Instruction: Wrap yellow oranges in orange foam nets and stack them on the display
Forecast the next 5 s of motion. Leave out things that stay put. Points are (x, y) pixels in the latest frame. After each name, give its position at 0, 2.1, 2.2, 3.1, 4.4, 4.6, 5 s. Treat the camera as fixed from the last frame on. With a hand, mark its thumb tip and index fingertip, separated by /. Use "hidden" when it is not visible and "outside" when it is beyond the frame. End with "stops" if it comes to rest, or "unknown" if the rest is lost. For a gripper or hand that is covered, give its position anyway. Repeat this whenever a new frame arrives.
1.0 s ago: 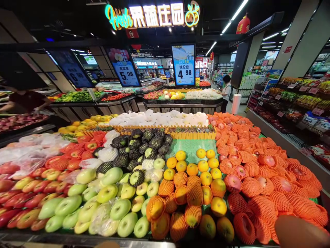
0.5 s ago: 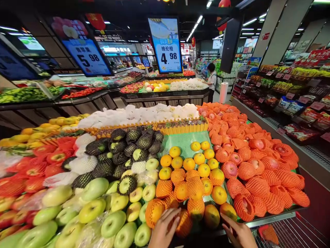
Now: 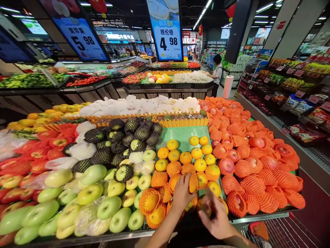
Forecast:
orange foam net: hidden hidden hidden (159, 211) (171, 182) (177, 180) (242, 199)
left hand: (192, 190)/(190, 173) (185, 155)/(181, 146) (178, 164)/(172, 156) (168, 204)/(167, 194) (167, 187)/(166, 180) (174, 184)/(173, 175) (198, 198)/(199, 184)

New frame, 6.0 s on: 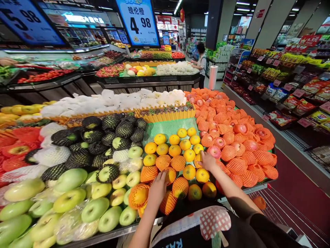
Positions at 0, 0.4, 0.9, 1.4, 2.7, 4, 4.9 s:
orange foam net: (180, 187) (180, 187) (188, 177) (195, 171) (141, 165) hidden hidden
orange foam net: (178, 163) (178, 163) (178, 163) (178, 163) (178, 163) (180, 162) (196, 169)
yellow orange: (180, 189) (180, 189) (194, 179) (196, 171) (200, 160) stops
yellow orange: (178, 163) (178, 163) (178, 163) (178, 163) (178, 163) (179, 162) (199, 170)
left hand: (165, 181)/(167, 170) (170, 179)/(168, 169) (191, 173)/(190, 169) (190, 173)/(185, 173) (131, 170)/(126, 175) (179, 169)/(180, 156) (194, 179)/(190, 182)
right hand: (197, 162)/(201, 152) (200, 165)/(204, 150) (193, 190)/(196, 171) (193, 184)/(197, 161) (200, 166)/(200, 154) (242, 186)/(241, 196) unknown

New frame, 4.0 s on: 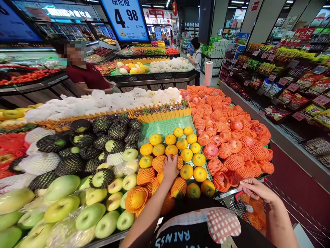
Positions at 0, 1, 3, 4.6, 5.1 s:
orange foam net: (177, 163) (193, 169) (274, 193) hidden hidden
yellow orange: (161, 177) (161, 177) (169, 172) (159, 166) (171, 167)
yellow orange: (177, 163) (196, 170) (186, 156) stops
left hand: (177, 169)/(177, 156) (191, 180)/(187, 182) (173, 175)/(164, 166) (153, 170)/(168, 164) (179, 174)/(168, 161)

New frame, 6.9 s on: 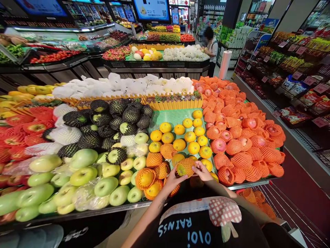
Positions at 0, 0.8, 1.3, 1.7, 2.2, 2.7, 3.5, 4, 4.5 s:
orange foam net: (186, 167) (179, 161) (206, 148) (208, 153) (211, 159) (214, 165) (213, 171) hidden hidden
yellow orange: (177, 159) (177, 159) (177, 159) (177, 159) (177, 159) (174, 163) (180, 159) (184, 157) (187, 159)
yellow orange: (184, 168) (174, 161) (165, 162) (177, 170) (185, 177) stops
right hand: (192, 167)/(192, 165) (187, 161)/(191, 162) (208, 141)/(210, 141) (201, 172)/(209, 162) (204, 170)/(205, 160) (195, 169)/(192, 156) (205, 161)/(205, 152) unknown

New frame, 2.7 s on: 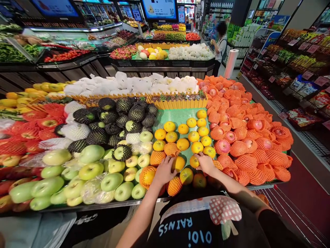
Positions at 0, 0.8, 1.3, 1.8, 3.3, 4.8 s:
yellow orange: (178, 163) (185, 159) (189, 157) (192, 160) (186, 160) (188, 153)
left hand: (176, 170)/(177, 159) (186, 166)/(181, 153) (188, 163)/(183, 154) (193, 170)/(192, 156) (186, 164)/(188, 154) (193, 163)/(189, 153)
right hand: (198, 169)/(195, 156) (209, 162)/(209, 153) unknown

